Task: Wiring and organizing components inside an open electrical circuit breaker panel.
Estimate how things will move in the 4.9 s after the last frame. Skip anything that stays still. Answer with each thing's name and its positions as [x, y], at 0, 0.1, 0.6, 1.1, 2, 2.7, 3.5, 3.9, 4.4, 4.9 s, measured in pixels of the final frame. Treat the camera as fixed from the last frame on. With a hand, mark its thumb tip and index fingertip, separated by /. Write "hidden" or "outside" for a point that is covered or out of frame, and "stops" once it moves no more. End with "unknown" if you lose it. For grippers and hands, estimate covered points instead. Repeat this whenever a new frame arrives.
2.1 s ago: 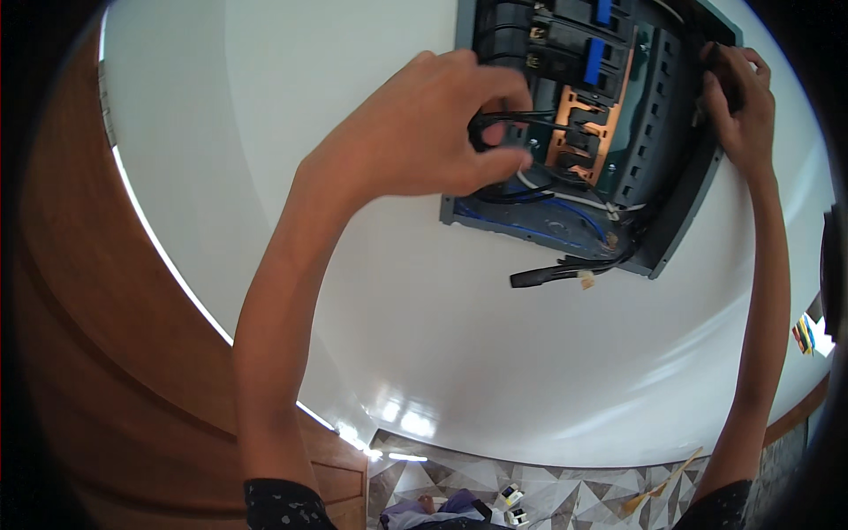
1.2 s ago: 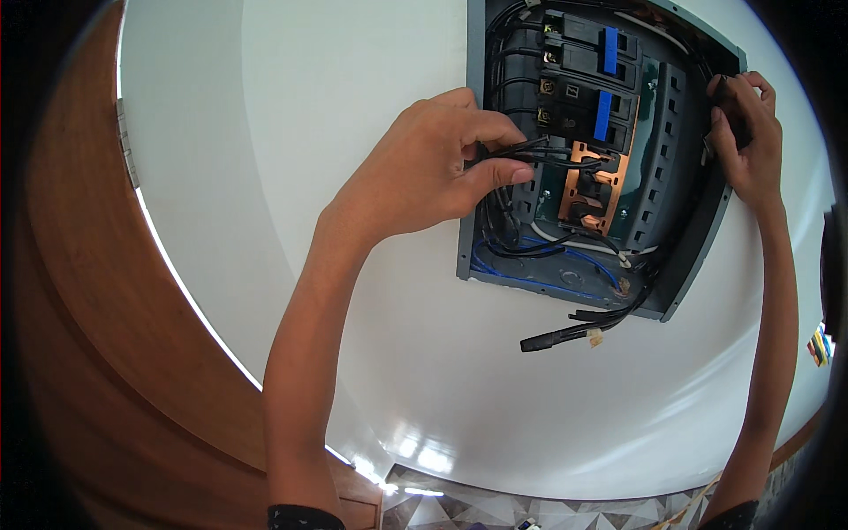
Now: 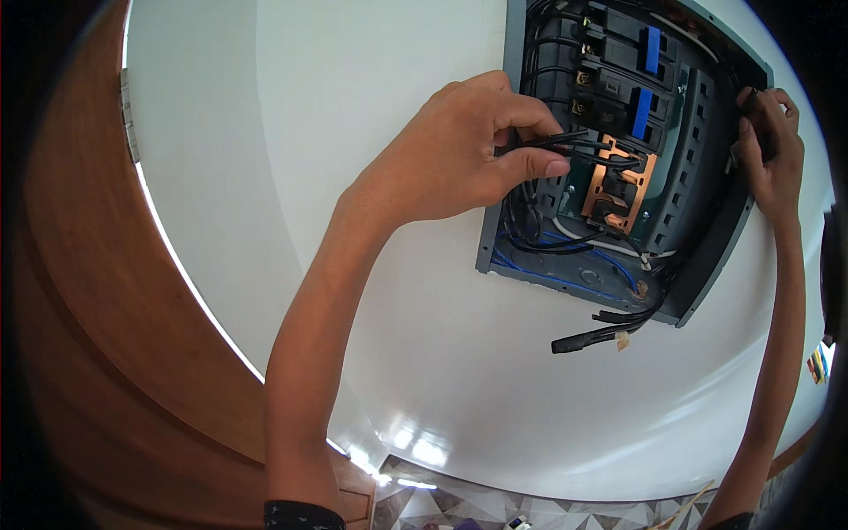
bundle of thin black wires: [554, 144] [556, 142] [553, 145] [567, 168] [557, 181] [556, 182] [554, 183] [537, 199] [557, 194] [557, 194]
left hand: [564, 174]/[539, 152] [564, 172]/[540, 150] [552, 168]/[547, 150] [558, 270]/[535, 183] [518, 179]/[552, 139] [515, 179]/[554, 144] [514, 181]/[552, 148] [527, 215]/[556, 178] [525, 256]/[536, 240] [546, 258]/[547, 246]

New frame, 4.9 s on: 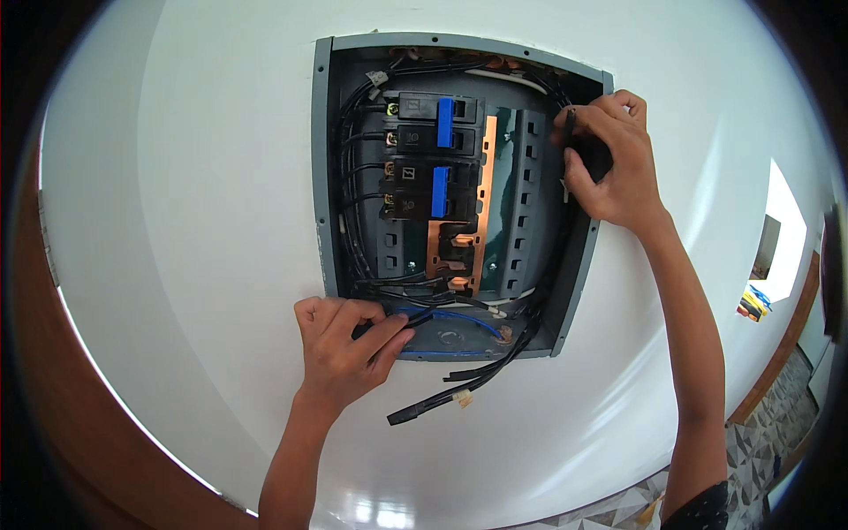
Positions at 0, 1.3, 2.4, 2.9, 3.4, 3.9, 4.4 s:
left hand: [403, 331]/[399, 321] [384, 329]/[394, 319] [384, 330]/[393, 321] [383, 331]/[393, 321] [383, 330]/[392, 321] [380, 337]/[391, 325] [429, 402]/[420, 380]
right hand: [577, 154]/[567, 122] [581, 156]/[565, 121] [594, 140]/[564, 113] [591, 140]/[562, 112] [588, 143]/[571, 112] [585, 148]/[562, 114] [580, 152]/[559, 113]

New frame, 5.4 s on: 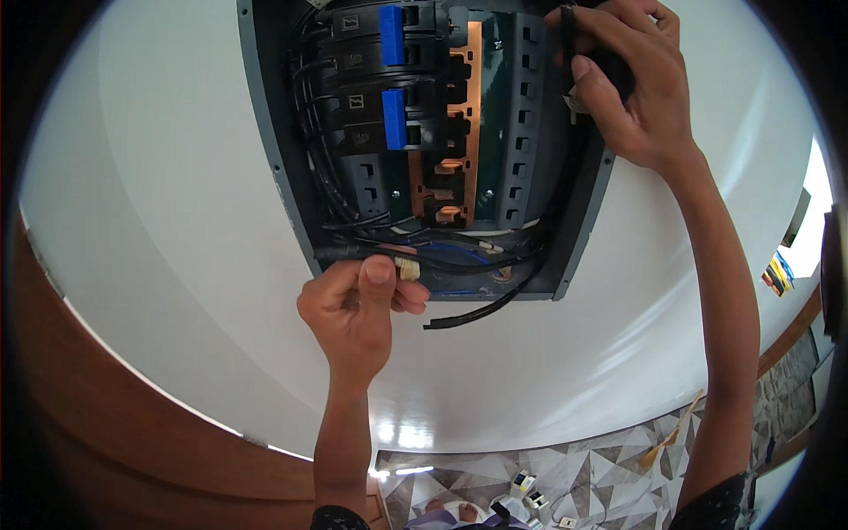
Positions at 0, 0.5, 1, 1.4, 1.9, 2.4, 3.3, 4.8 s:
taped black cable with yellowish tag: [404, 258] [449, 360] [454, 355] [429, 304] [428, 329] [420, 336] stops
black wire with taped tip: [567, 32] [605, 42] [601, 34] [638, 19] [588, 63] hidden hidden hidden
left hand: [380, 261]/[403, 269] [471, 392]/[477, 287] [485, 341]/[480, 271] [491, 311]/[497, 280] [447, 310]/[460, 288] [559, 209]/[532, 145] [580, 137]/[557, 98] [584, 132]/[561, 79]
right hand: [589, 71]/[576, 21] [597, 78]/[571, 24] [597, 75]/[564, 14] [591, 68]/outside [649, 212]/[653, 186] [610, 278]/[610, 263] [611, 292]/[608, 283] [618, 292]/[614, 283]

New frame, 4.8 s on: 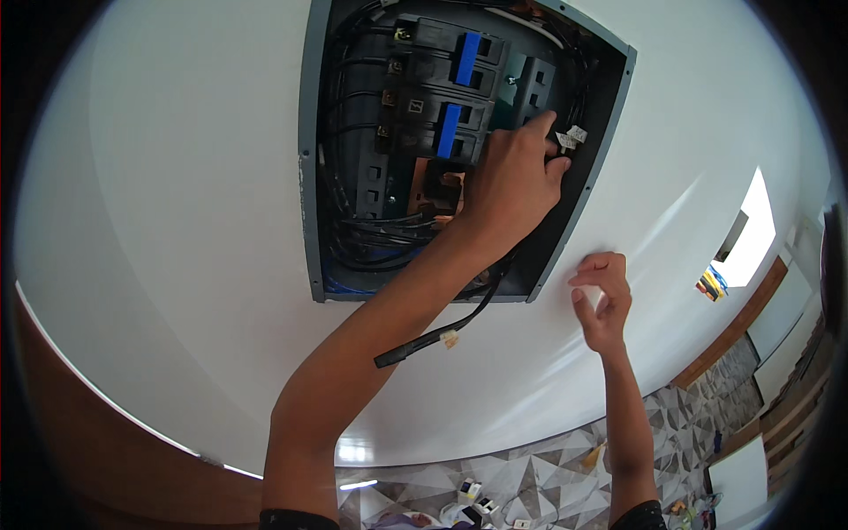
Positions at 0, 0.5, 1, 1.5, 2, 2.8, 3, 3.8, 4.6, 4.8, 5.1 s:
left hand: [561, 164]/[548, 117] [561, 159]/[550, 130] [569, 161]/[558, 155] [566, 159]/[545, 123] [567, 158]/[555, 142] [555, 160]/[559, 148] [556, 159]/[559, 140] [561, 154]/[561, 142] [561, 149]/[546, 122] [560, 141]/[548, 147] [551, 142]/[537, 143]
right hand: [576, 296]/[573, 289] [600, 143]/[597, 113] [616, 186]/[623, 161] [609, 193]/[610, 178] [594, 149]/[599, 122] [618, 170]/[622, 159] [601, 147]/[601, 131] [595, 155]/[597, 146] [585, 161]/[591, 149] stops

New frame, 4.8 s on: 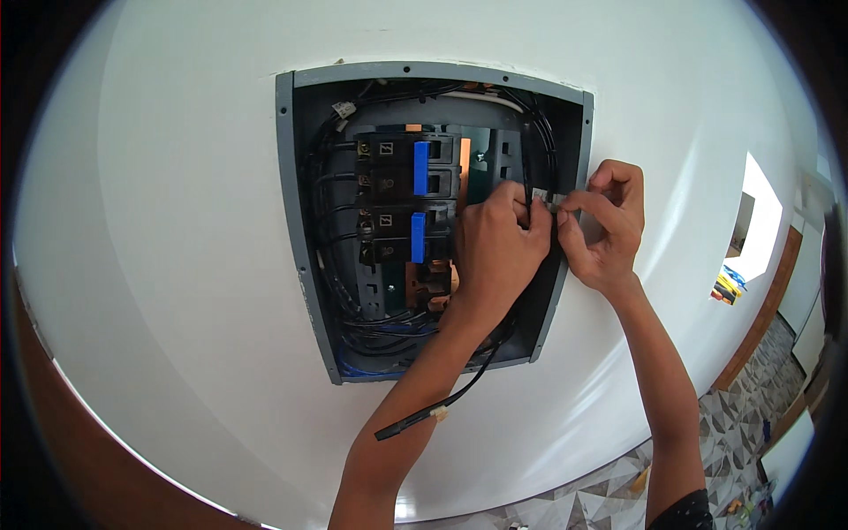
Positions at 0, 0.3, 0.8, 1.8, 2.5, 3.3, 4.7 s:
black wire with taped tip: [526, 162] [509, 158] [532, 163] [525, 170] [534, 165] [539, 177] [527, 177]
left hand: [539, 201]/[529, 209] [531, 203]/[518, 206] [541, 203]/[530, 203] [513, 213]/[515, 188] [535, 221]/[526, 193] [520, 228]/[532, 203] [539, 223]/[528, 204]

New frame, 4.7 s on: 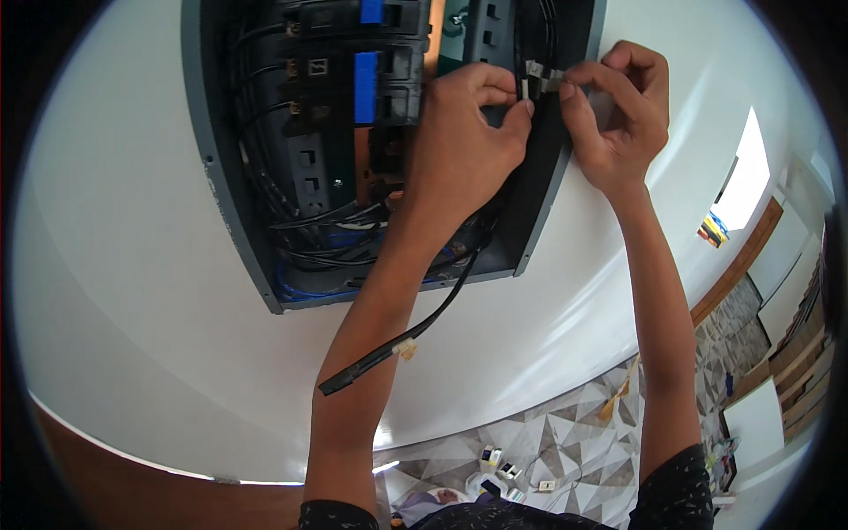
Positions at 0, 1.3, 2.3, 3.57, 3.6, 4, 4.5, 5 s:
black wire pair with cut ends: hidden hidden hidden hidden hidden [452, 273] [440, 238] [429, 243]
black wire with taped tip: [518, 56] [530, 54] [558, 21] [560, 16] [560, 16] [557, 13] [559, 14] [560, 25]
left hand: [532, 110]/[518, 87] [530, 110]/[523, 90] [524, 148]/[532, 120] [441, 249]/[470, 232] [446, 253]/[476, 236] [411, 252]/[414, 226] [460, 243]/[448, 211] [481, 253]/[462, 223]
right hand: [565, 89]/[571, 77] [576, 90]/[584, 55] [532, 36]/[554, 28] [543, 28]/[576, 24] [544, 28]/[576, 24] [549, 31]/[574, 29] [562, 36]/[575, 28] [597, 53]/[559, 36]

